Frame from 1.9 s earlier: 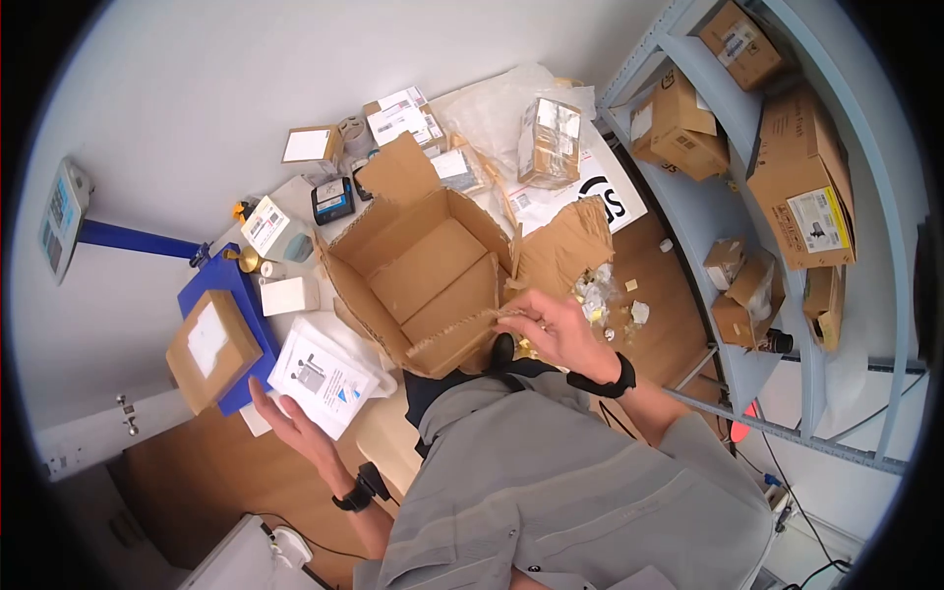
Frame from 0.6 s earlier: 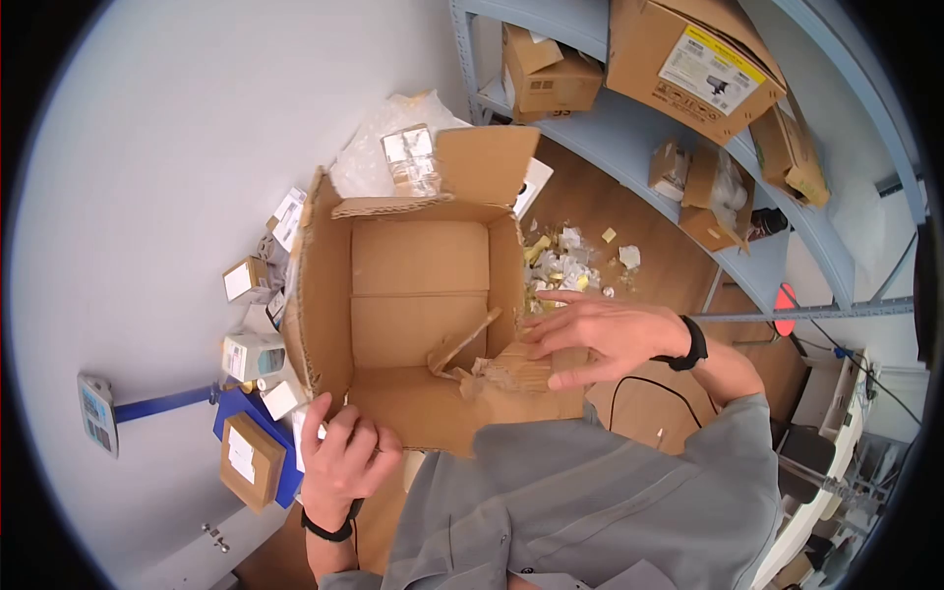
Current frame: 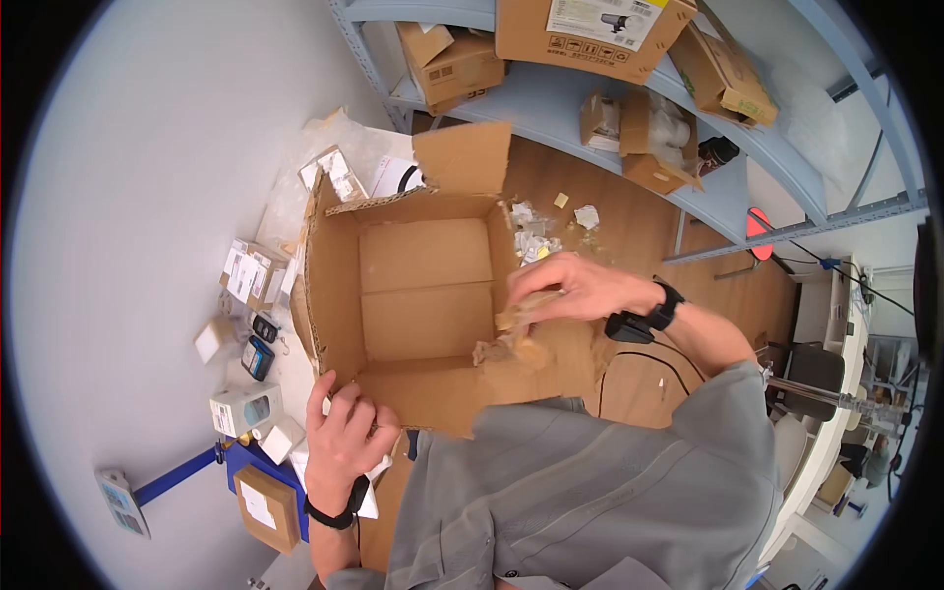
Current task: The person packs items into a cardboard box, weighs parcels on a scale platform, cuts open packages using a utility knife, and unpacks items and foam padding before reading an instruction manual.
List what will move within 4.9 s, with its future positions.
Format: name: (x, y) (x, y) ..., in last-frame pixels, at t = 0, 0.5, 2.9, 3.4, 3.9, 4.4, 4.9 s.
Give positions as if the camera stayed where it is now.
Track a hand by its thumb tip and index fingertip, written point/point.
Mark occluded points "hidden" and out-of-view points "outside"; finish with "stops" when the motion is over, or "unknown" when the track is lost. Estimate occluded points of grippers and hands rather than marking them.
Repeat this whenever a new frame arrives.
torn cardboard box: (420, 292) (482, 252) hidden hidden hidden hidden hidden
crumpled brown tape scrap: (516, 333) (621, 247) hidden hidden hidden hidden hidden
left hand: (370, 410)/(376, 423) (363, 350)/(369, 351) unknown
right hand: (522, 330)/(518, 332) (609, 259)/(614, 245) unknown

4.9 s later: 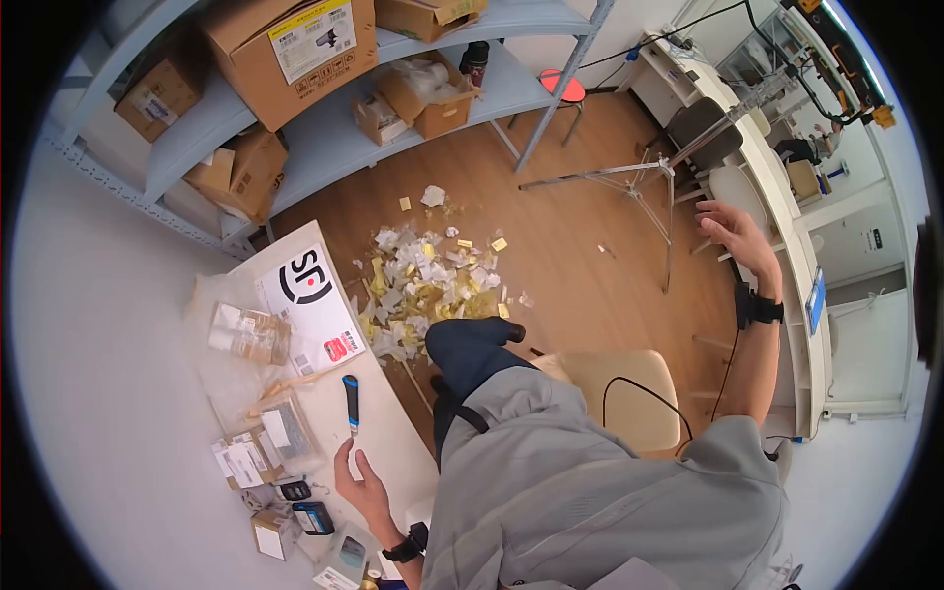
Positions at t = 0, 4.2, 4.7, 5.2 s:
large SF Express cardboard box: hidden hidden (341, 331) (426, 265)
left hand: (357, 453)/(349, 443) (481, 323)/(458, 342) (481, 500)/(442, 477) (528, 369)/(498, 351)

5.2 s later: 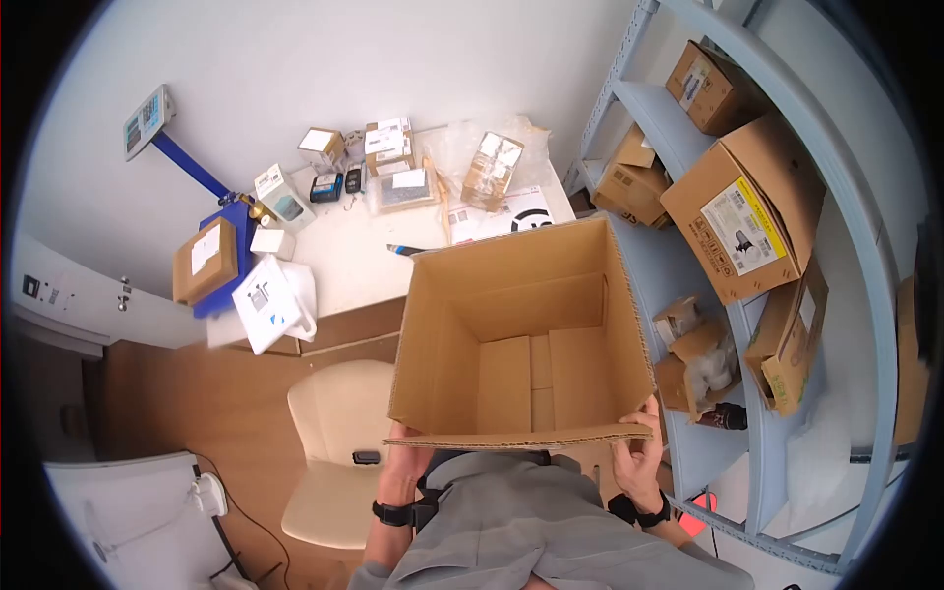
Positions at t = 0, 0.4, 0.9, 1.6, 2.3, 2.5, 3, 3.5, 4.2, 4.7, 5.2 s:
large SF Express cardboard box: (524, 342) (584, 324) (513, 218) (436, 109) (401, 118) (391, 118) (393, 117) (397, 118) (390, 127) stops
left hand: (401, 402)/(426, 385) (444, 385)/(479, 361) (315, 329)/(339, 330) (296, 406)/(306, 405) (294, 420)/(306, 422) (282, 400)/(294, 403) (205, 362)/(211, 374) (222, 353)/(226, 359) (256, 336)/(260, 339) (238, 336)/(254, 341) (290, 437)/(295, 437)
right hand: (609, 434)/(620, 419) (673, 389)/(687, 373) (588, 273)/(600, 264) (517, 123)/(527, 118) (448, 139)/(455, 126) (435, 140)/(443, 130) (443, 141)/(449, 130) (438, 152)/(459, 134) (398, 379)/(405, 390) (438, 438)/(440, 448) (444, 423)/(450, 432)

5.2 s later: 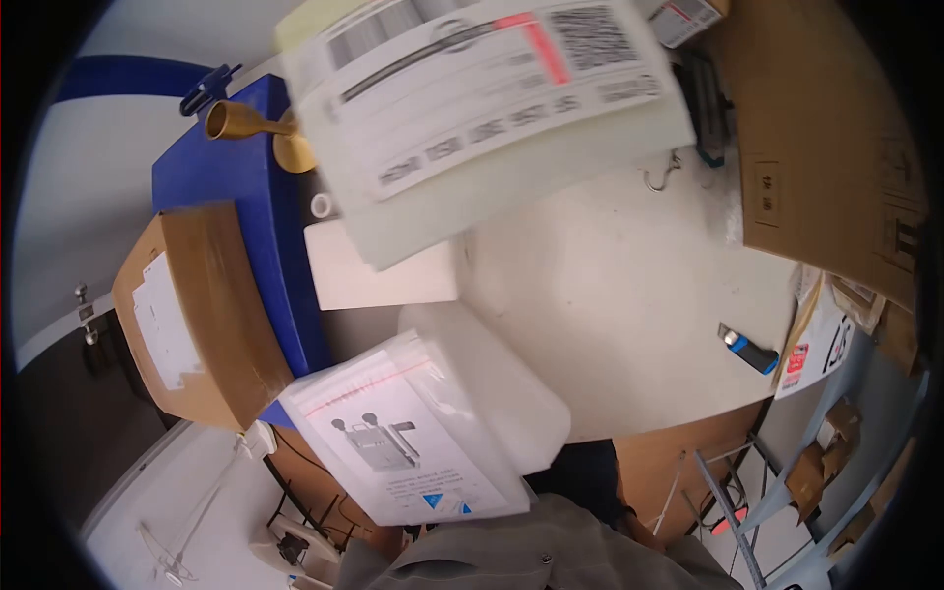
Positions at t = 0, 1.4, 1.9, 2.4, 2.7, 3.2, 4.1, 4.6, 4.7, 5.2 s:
instruction manual with foam sheet: (401, 435) (401, 435) (401, 435) (400, 422) (377, 479) (407, 511) (477, 550) outside stops
white molded foam tray: (509, 386) (509, 386) (509, 386) (503, 382) (475, 351) (520, 361) (658, 366) (561, 417) (552, 421) (531, 412)
left hand: (398, 472)/(399, 460) (416, 448)/(415, 444) (279, 491)/(279, 452) (373, 453)/(358, 423) (359, 487)/(354, 456) (386, 514)/(377, 478) (451, 476)/(382, 464) (495, 508)/(471, 496) (489, 512)/(469, 501) (464, 507)/(452, 472)
right hand: (619, 474)/(618, 477) (600, 452)/(611, 439) (563, 546)/(616, 513) (537, 492)/(563, 438) (522, 485)/(553, 435) (567, 477)/(623, 448) (669, 480)/(699, 470) (607, 529)/(685, 541) (604, 534)/(680, 548) (620, 505)/(649, 465)

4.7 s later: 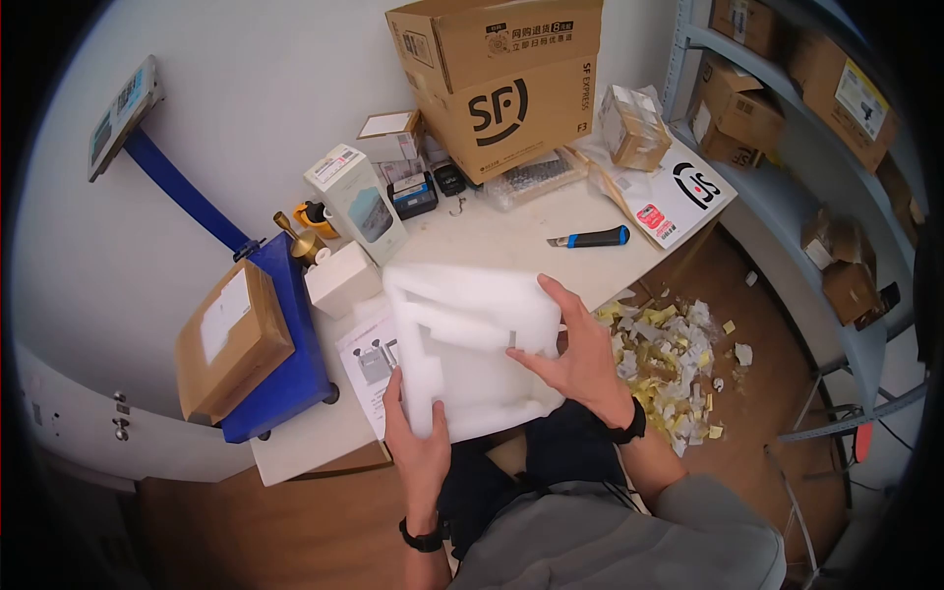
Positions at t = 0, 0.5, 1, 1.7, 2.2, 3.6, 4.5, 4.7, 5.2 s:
white molded foam tray: (472, 351) (477, 380) (483, 391) (498, 399) (540, 389) (528, 303) (537, 289) stops
left hand: (435, 404)/(400, 370) (421, 425)/(401, 394) (407, 422)/(402, 398) (404, 401)/(417, 387) (525, 487)/(491, 396) (504, 364)/(478, 365) (514, 362)/(484, 363) (513, 361)/(484, 357) (514, 362)/(482, 341)
right hand: (521, 345)/(556, 273) (534, 338)/(534, 304) (550, 326)/(550, 313) (549, 331)/(565, 330) (593, 323)/(608, 325) (578, 328)/(584, 326) (558, 164)/(572, 176) (557, 174)/(568, 177) (572, 177)/(573, 171)

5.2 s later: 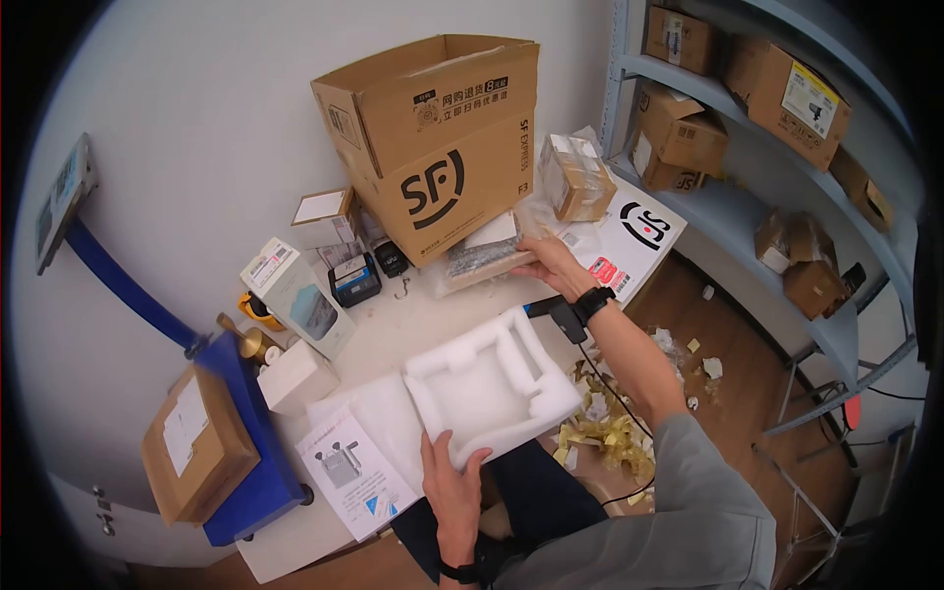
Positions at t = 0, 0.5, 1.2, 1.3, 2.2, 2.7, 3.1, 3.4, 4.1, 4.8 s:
white molded foam tray: (491, 386) (506, 401) (550, 440) (550, 440) (550, 440) (514, 416) (494, 451) (501, 447) (484, 446) (482, 429)
bubble-wrapped flat package: (484, 254) (581, 256) (488, 365) (488, 367) (475, 361) (554, 282) (489, 375) (485, 394) (490, 365) (591, 333)
left hand: (483, 450)/(447, 435) (479, 457)/(452, 431) (467, 416)/(412, 389) (463, 414)/(408, 388) (447, 402)/(437, 386) (482, 449)/(453, 414) (459, 438)/(442, 418) (456, 443)/(444, 418) (461, 438)/(443, 415) (518, 494)/(508, 487)
right hand: (517, 244)/(517, 235) (608, 281)/(606, 257) (525, 326)/(515, 316) (526, 322)/(512, 315) (486, 339)/(454, 334) (544, 254)/(530, 232) (487, 348)/(479, 325) (484, 372)/(481, 355) (508, 324)/(502, 302) (621, 263)/(598, 258)

